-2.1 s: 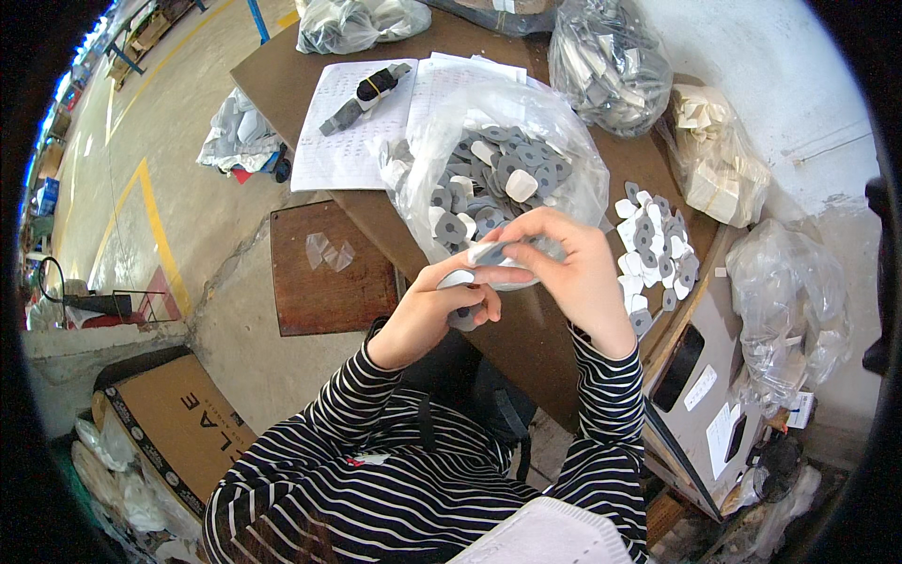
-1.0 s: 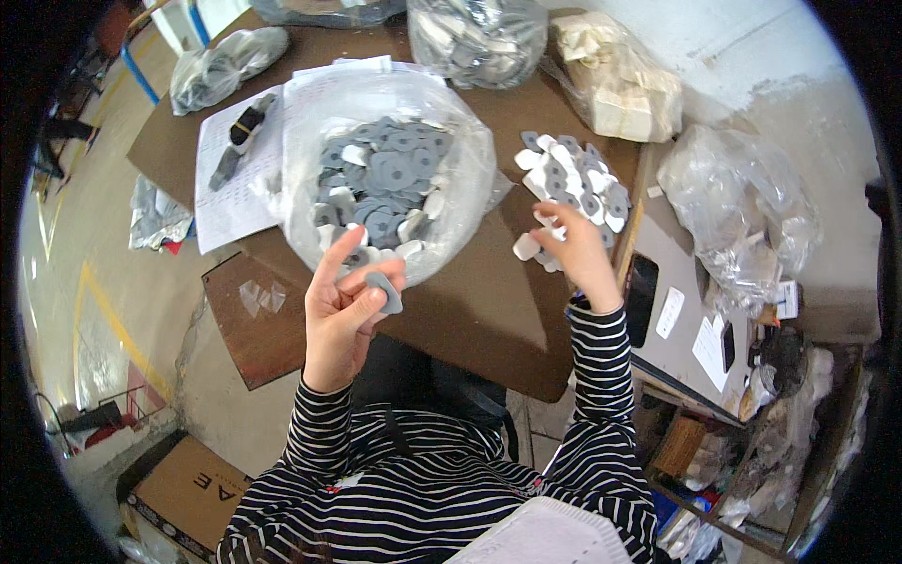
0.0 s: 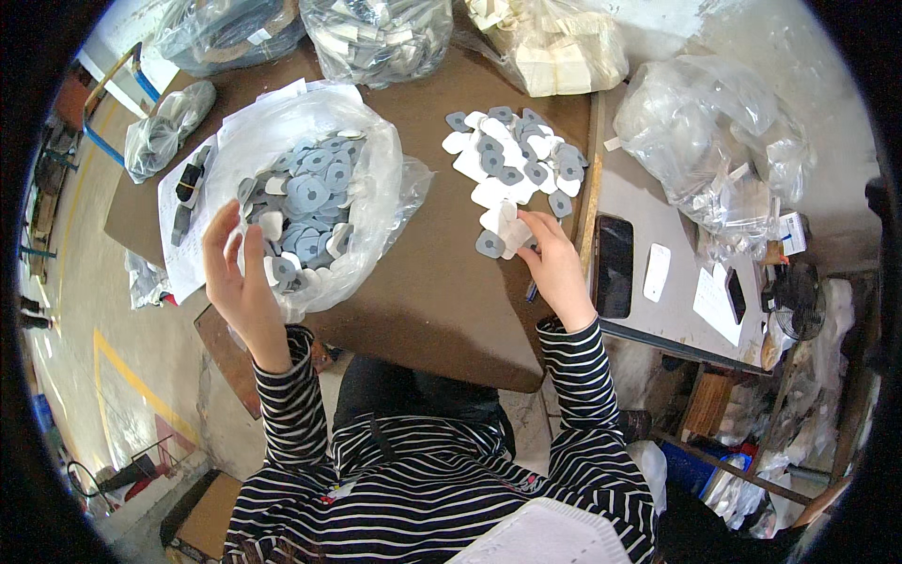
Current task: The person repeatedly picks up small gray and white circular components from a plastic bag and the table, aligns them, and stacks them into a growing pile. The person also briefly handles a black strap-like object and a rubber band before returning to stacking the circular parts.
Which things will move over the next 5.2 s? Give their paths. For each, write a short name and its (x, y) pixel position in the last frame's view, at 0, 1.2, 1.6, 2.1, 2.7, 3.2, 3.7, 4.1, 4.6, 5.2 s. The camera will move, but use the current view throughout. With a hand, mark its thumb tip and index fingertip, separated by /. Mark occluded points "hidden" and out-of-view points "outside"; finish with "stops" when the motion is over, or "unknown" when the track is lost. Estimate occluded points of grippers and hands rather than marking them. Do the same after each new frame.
bunch of gray and white pads: (514, 234) (351, 282) (270, 288) (261, 288) (290, 305) (275, 246) hidden hidden hidden hidden
gray-faced pad: (489, 244) (489, 244) (489, 244) (489, 244) (489, 244) (489, 244) (485, 251) (486, 256) (331, 213) hidden
white-faced pad: hidden hidden hidden hidden hidden hidden (491, 223) (491, 223) (491, 224) (452, 266)
left hand: (259, 230)/(242, 210) (359, 292)/(351, 263) (286, 296)/(270, 271) (276, 295)/(267, 277) (300, 305)/(300, 298) (287, 244)/(275, 224) (426, 254)/(426, 225) (474, 269)/(483, 238) (328, 213)/(322, 198) (457, 296)/(464, 272)
right hand: (522, 249)/(525, 214) (405, 229)/(396, 217) (331, 204)/(326, 192) (321, 208)/(315, 200) (301, 242)/(294, 229) (501, 203)/(502, 172) (487, 266)/(499, 233) (487, 269)/(500, 243) (487, 235)/(498, 196) (487, 263)/(489, 244)

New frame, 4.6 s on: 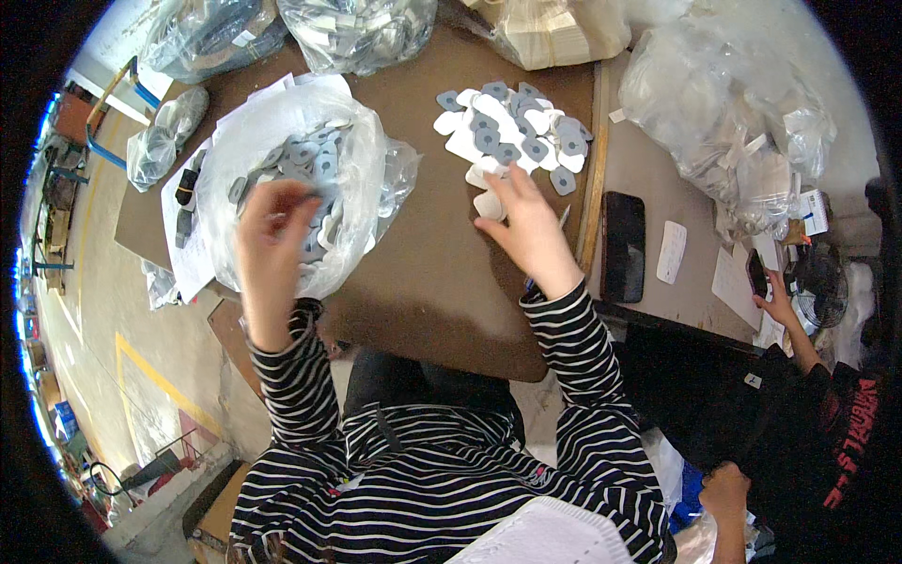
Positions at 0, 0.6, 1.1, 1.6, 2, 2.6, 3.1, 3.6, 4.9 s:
white-faced pad: (489, 206) (445, 253) (439, 262) (435, 256) (448, 259) (448, 264) (437, 261) (448, 259) hidden
gray and white pad: hidden (478, 231) (497, 253) hidden hidden hidden hidden hidden hidden
small bunch of white pads: hidden (439, 238) (439, 238) (439, 238) (479, 226) (494, 239) (361, 151) (320, 233) hidden
bunch of gray and white pads: hidden hidden hidden hidden hidden hidden hidden (574, 129) (410, 272)
left hand: (313, 207)/(306, 192) (452, 283)/(457, 258) (442, 278)/(435, 250) (439, 264)/(439, 250) (444, 268)/(442, 257) (447, 271)/(442, 260) (442, 267)/(438, 258) (446, 268)/(443, 257) (395, 240)/(430, 234)
right hand: (487, 217)/(496, 175) (487, 246)/(487, 227) (510, 252)/(508, 234) (371, 162)/(364, 128) (479, 231)/(476, 200) (490, 258)/(494, 236) (355, 174)/(345, 146) (555, 130)/(567, 102) (414, 280)/(395, 235)

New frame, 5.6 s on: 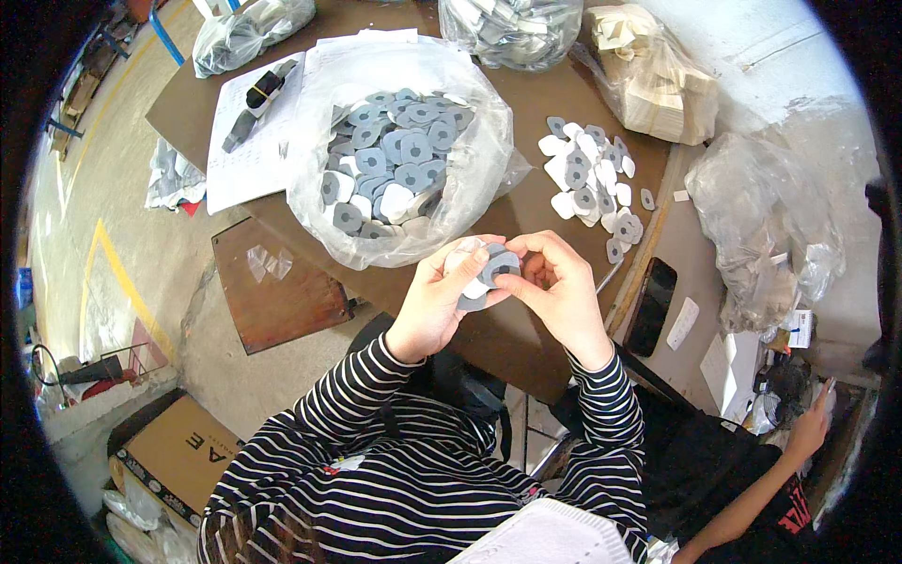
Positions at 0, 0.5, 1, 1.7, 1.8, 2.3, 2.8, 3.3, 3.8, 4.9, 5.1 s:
bunch of gray and white pads: (482, 274) (416, 239) (356, 216) (340, 231) (339, 230) (360, 229) (348, 222) (348, 230) (355, 229) (377, 235) (390, 241)
left hand: (478, 252)/(498, 239) (424, 238)/(430, 204) (363, 214)/(364, 206) (338, 211)/(356, 191) (325, 213)/(348, 189) (363, 223)/(380, 201) (346, 211)/(350, 184) (335, 218)/(347, 185) (366, 224)/(371, 201) (390, 243)/(382, 188) (408, 257)/(379, 181)
right hand: (503, 282)/(509, 253) (480, 204)/(482, 185) (417, 132)/(411, 100) (412, 152)/(399, 141) (425, 143)/(402, 130) (387, 207)/(381, 188) (386, 219)/(387, 194) (419, 159)/(428, 142) (394, 213)/(392, 198) (405, 224)/(402, 206) (395, 239)/(390, 229)

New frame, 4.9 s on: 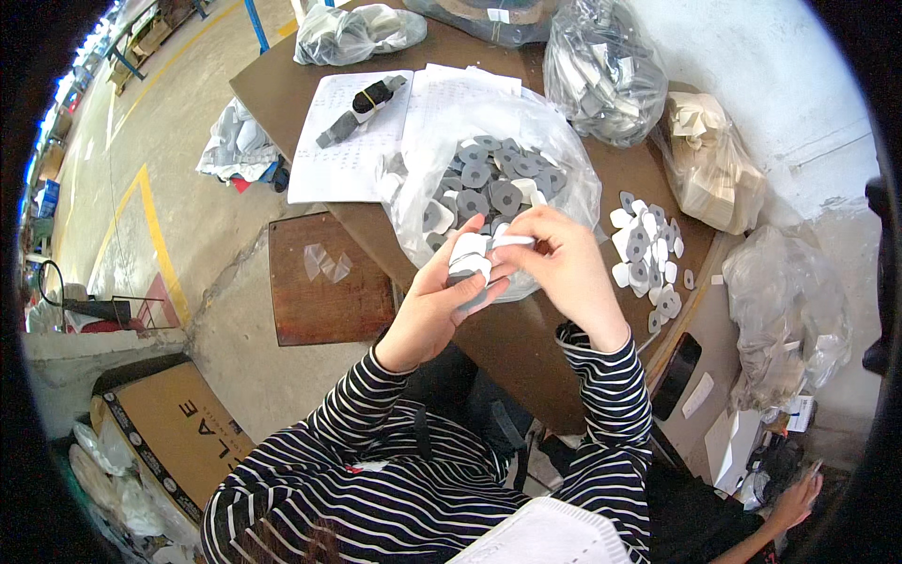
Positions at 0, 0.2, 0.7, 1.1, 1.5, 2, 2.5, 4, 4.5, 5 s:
bunch of gray and white pads: (471, 264) (485, 272) (465, 259) (469, 257) (471, 254) (473, 253) (455, 246) hidden hidden hidden
bunch of gray and white pads: hidden hidden hidden hidden hidden hidden hidden (658, 299) (600, 293) (503, 252)
left hand: (486, 274)/(480, 222) (499, 291)/(479, 214) (477, 266)/(485, 243) (482, 272)/(487, 250) (475, 263)/(481, 240) (467, 256)/(472, 241) (456, 250)/(453, 236) (445, 177)/(508, 189) (590, 275)/(594, 244) (505, 259)/(507, 225)
right hand: (501, 260)/(499, 243) (494, 272)/(489, 262) (498, 245)/(499, 212) (489, 262)/(496, 245) (488, 262)/(502, 251) (498, 264)/(497, 240) (498, 223)/(503, 177) (653, 299)/(663, 277) (591, 293)/(602, 259) (525, 247)/(528, 215)

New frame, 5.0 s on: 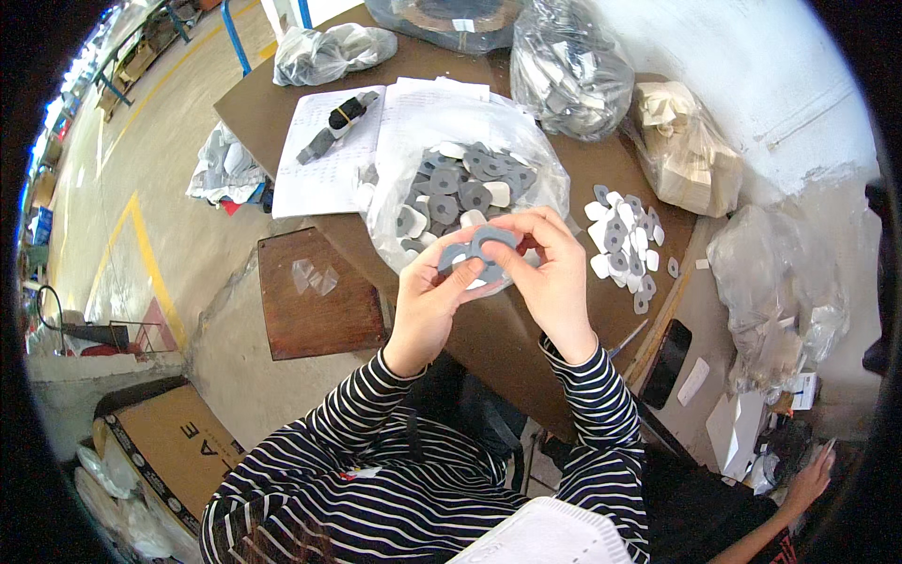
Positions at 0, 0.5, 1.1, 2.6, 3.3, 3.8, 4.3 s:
bunch of gray and white pads: (475, 255) (437, 235) (422, 252) hidden hidden hidden hidden
bunch of gray and white pads: hidden hidden hidden (610, 263) (629, 264) (515, 270) (451, 247)
left hand: (476, 261)/(478, 229) (432, 245)/(424, 221) (432, 246)/(430, 213) (481, 262)/(498, 248) (539, 310)/(538, 268) (502, 257)/(523, 237) (457, 255)/(453, 234)
right hand: (496, 248)/(496, 217) (474, 215)/(468, 203) (472, 213)/(471, 204) (609, 262)/(630, 232) (628, 266)/(625, 246) (521, 276)/(534, 220) (473, 241)/(468, 228)

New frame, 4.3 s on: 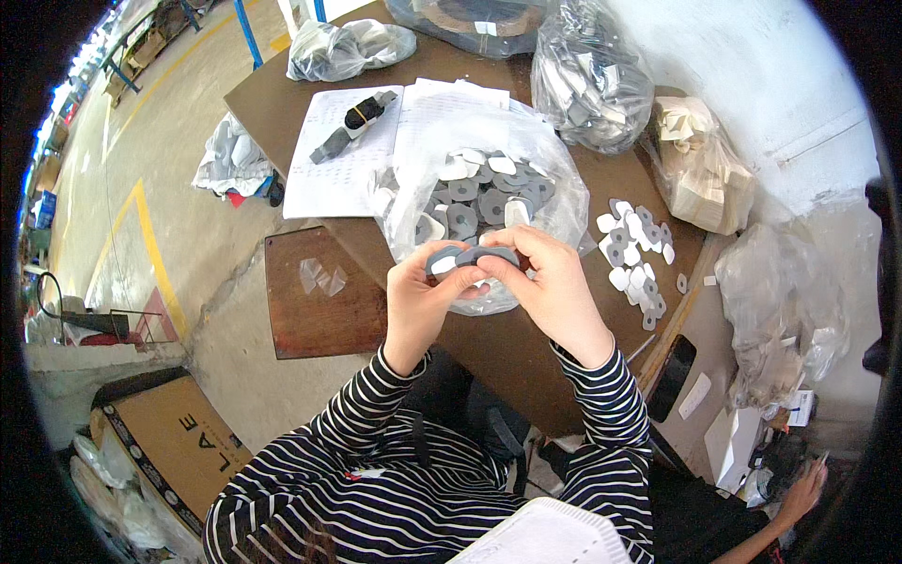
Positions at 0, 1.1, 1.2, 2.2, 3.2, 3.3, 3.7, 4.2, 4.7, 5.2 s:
bunch of gray and white pads: (469, 259) (438, 247) (443, 248) hidden hidden hidden hidden hidden hidden hidden
bunch of gray and white pads: hidden hidden hidden (644, 282) (653, 284) (655, 284) (557, 325) (548, 332) (536, 309) (435, 261)
left hand: (474, 267)/(471, 245) (441, 249)/(452, 230) (447, 253)/(457, 236) (495, 173)/(490, 141) (535, 314)/(550, 295) (541, 316)/(555, 300) (537, 290)/(571, 309) (541, 310)/(559, 305) (541, 304)/(543, 275) (447, 253)/(445, 212)
right hand: (493, 255)/(488, 241) (502, 224)/(500, 210) (507, 217)/(509, 191) (664, 238)/(667, 224) (649, 282)/(658, 260) (652, 281)/(661, 261) (563, 345)/(561, 332) (561, 346)/(561, 327) (591, 275)/(578, 268) (508, 204)/(506, 189)

